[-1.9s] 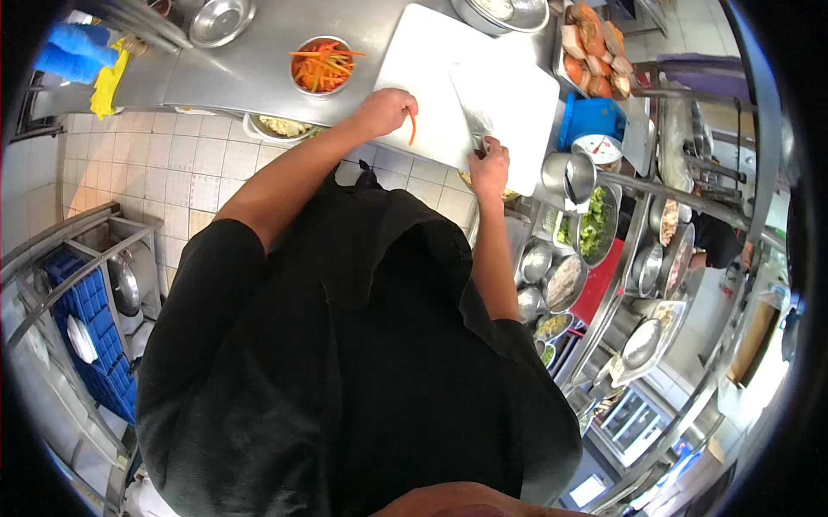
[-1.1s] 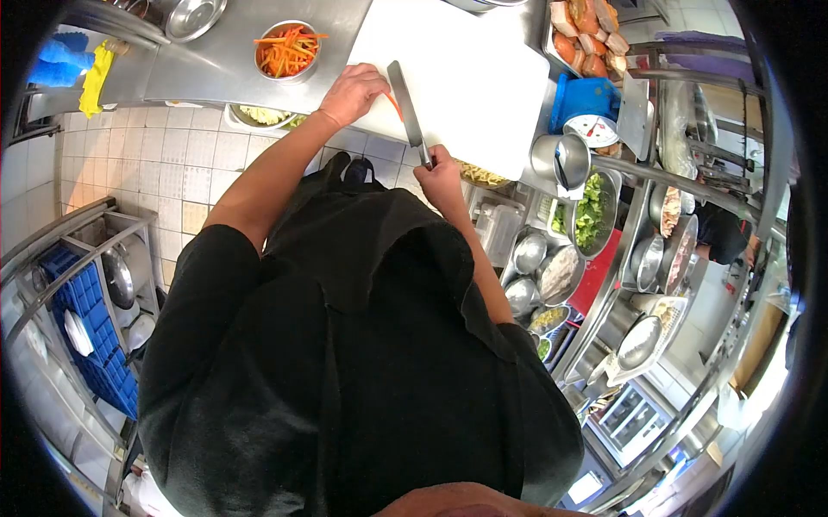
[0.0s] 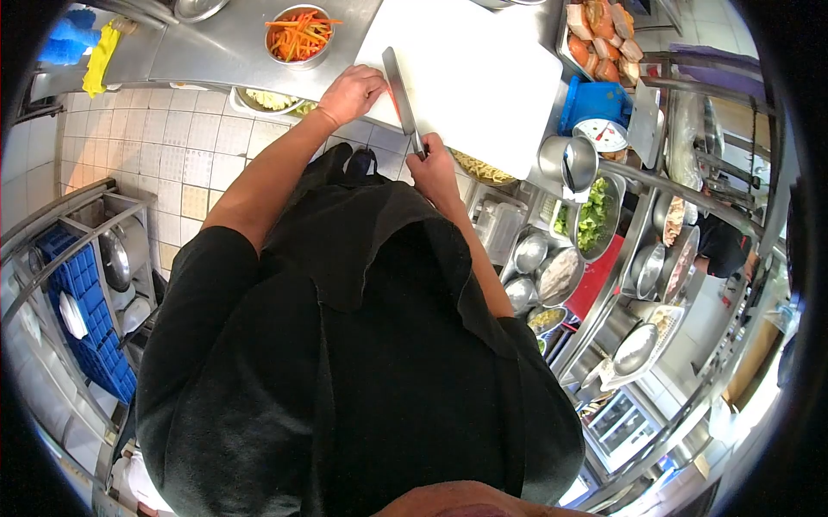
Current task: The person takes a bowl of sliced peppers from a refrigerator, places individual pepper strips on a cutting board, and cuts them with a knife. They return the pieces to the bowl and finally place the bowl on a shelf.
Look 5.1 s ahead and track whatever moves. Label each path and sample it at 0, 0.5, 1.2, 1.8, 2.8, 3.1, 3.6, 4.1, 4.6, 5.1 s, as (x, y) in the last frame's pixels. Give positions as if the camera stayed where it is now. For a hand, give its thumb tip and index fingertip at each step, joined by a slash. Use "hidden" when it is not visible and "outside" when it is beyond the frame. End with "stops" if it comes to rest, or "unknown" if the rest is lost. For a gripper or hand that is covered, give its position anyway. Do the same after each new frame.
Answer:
cleaver knife with red handle: (402, 105) (399, 101) (398, 93) (396, 94) (394, 93) (391, 88) (421, 50) (463, 67) stops
left hand: (380, 90)/(384, 87) (380, 91)/(384, 87) (382, 92)/(386, 86) (383, 91)/(385, 86) (382, 90)/(383, 88) (382, 91)/(384, 89) (381, 94)/(387, 84) (392, 100)/(397, 87) (386, 101)/(385, 93) (292, 70)/(284, 72)
right hand: (413, 155)/(422, 147) (411, 149)/(418, 139) (410, 139)/(417, 131) (405, 140)/(411, 134) (404, 137)/(412, 133) (403, 128)/(410, 125) (425, 85)/(420, 79) (464, 109)/(474, 98) (470, 122)/(481, 109) (432, 101)/(436, 90)

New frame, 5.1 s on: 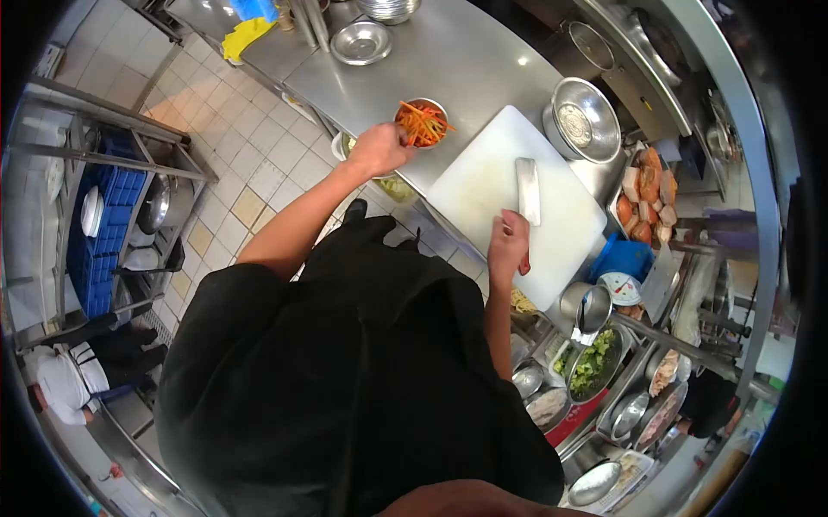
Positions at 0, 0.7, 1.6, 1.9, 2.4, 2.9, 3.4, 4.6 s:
small steel bowl of sliced peppers: (420, 124) (425, 130) (257, 79) (178, 78) (121, 3) hidden hidden hidden
left hand: (410, 151)/(402, 148) (289, 178)/(290, 174) (242, 218)/(243, 220) (241, 246)/(240, 245) (239, 242)/(239, 248) (225, 227)/(225, 232) (224, 223)/(225, 229) (173, 148)/(174, 153)
right hand: (498, 221)/(503, 214) (411, 156)/(426, 154) (251, 107)/(264, 103) (175, 105)/(187, 86) (114, 21)/outside unknown

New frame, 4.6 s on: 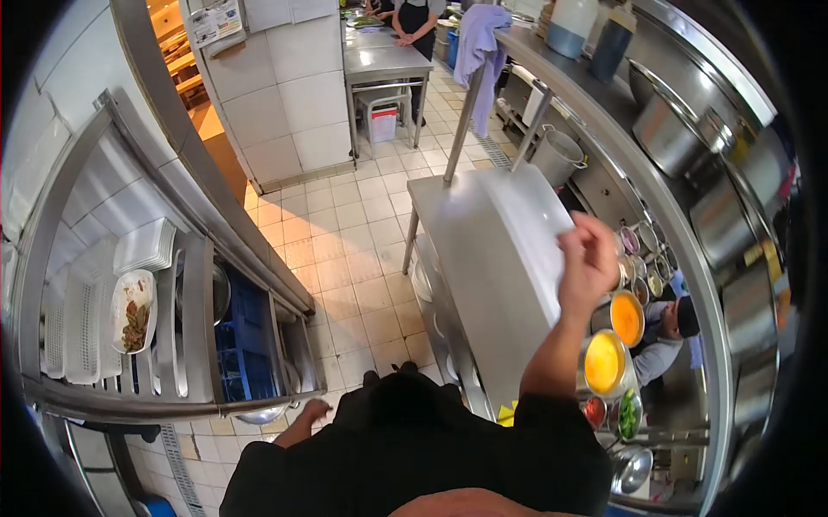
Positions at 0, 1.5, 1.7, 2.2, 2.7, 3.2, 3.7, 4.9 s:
small steel bowl of sliced peppers: hidden hidden hidden hidden (753, 301) (753, 301) (748, 304) outside
left hand: (332, 410)/(328, 411) (323, 236)/(320, 241) (325, 212)/(321, 216) (329, 206)/(322, 208) (379, 189)/(378, 191) (467, 258)/(480, 265) unknown
right hand: (562, 233)/(574, 218) (463, 61)/(469, 59) (456, 66)/(455, 64) (399, 142)/(403, 143) (392, 260)/(401, 267) (375, 345)/(380, 356) (381, 381)/(383, 386) (381, 514)/(380, 514)

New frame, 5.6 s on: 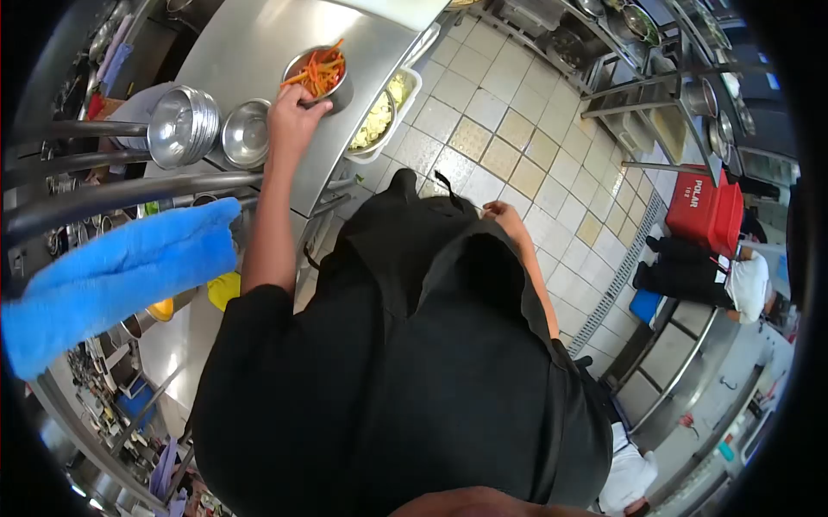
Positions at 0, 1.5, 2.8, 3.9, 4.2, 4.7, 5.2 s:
small steel bowl of sliced peppers: (318, 79) (345, 26) stops
left hand: (328, 104)/(307, 101) (351, 30)/(322, 33) (336, 7)/(333, 6) outside outside stops
right hand: (482, 212)/(484, 210) (371, 22)/(364, 13) outside outside outside outside outside

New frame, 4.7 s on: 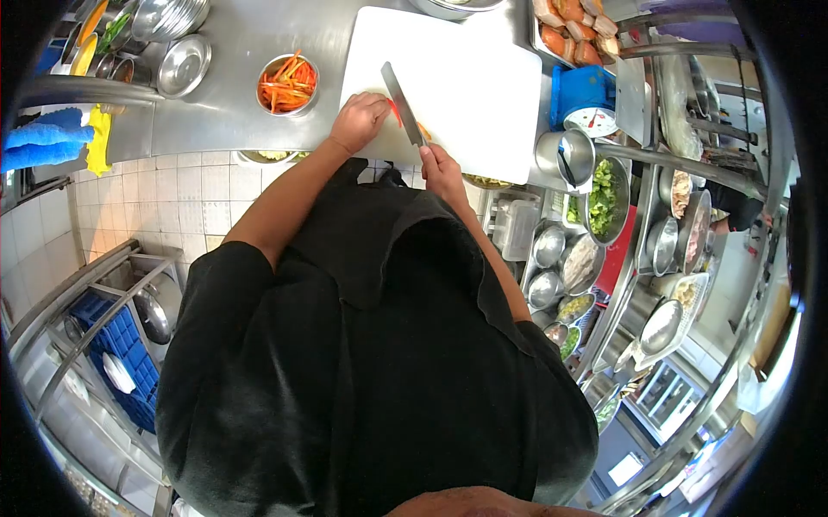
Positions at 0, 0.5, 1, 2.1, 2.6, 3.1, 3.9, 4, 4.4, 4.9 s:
cleaver knife with red handle: (405, 114) (407, 114) (405, 110) (402, 114) (413, 82) (405, 141) (449, 176) (437, 164) (417, 146) (373, 111)
red pepper strip: (395, 111) (396, 112) (397, 111) (393, 113) (390, 113) (414, 118) (414, 118) (403, 114) (371, 105) (262, 93)
left hand: (388, 111)/(388, 106) (387, 111)/(390, 108) (385, 112)/(389, 108) (387, 112)/(388, 106) (386, 112)/(388, 105) (405, 112)/(402, 108) (403, 121)/(390, 124) (409, 121)/(396, 123) (390, 113)/(380, 116) (294, 93)/(287, 94)
right hand: (424, 147)/(420, 157) (423, 149)/(420, 152) (424, 145)/(422, 147) (420, 149)/(419, 155) (432, 118)/(422, 127) (415, 161)/(428, 147) (477, 204)/(457, 209) (465, 193)/(444, 198) (455, 172)/(434, 178) (421, 140)/(405, 154)

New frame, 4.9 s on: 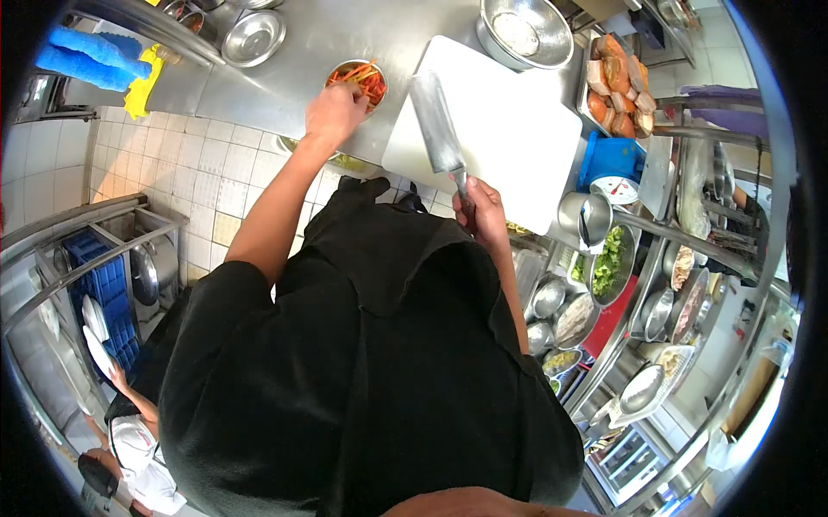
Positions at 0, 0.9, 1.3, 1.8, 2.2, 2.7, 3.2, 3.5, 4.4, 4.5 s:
cleaver knife with red handle: (441, 138) (498, 165) (502, 164) (500, 162) (498, 163) (498, 161) (502, 160) stops
left hand: (363, 99)/(355, 97) (433, 138)/(429, 135) (349, 85)/(343, 80) (373, 89)/(359, 78) (372, 84)/(367, 69) (373, 83)/(370, 70) (377, 87)/(370, 67) (364, 78)/(361, 70) stops
right hand: (472, 175)/(452, 184) (498, 197)/(489, 207) (500, 195)/(490, 207) (498, 195)/(490, 210) (491, 196)/(485, 208) (494, 193)/(487, 206) (499, 192)/(490, 198) stops

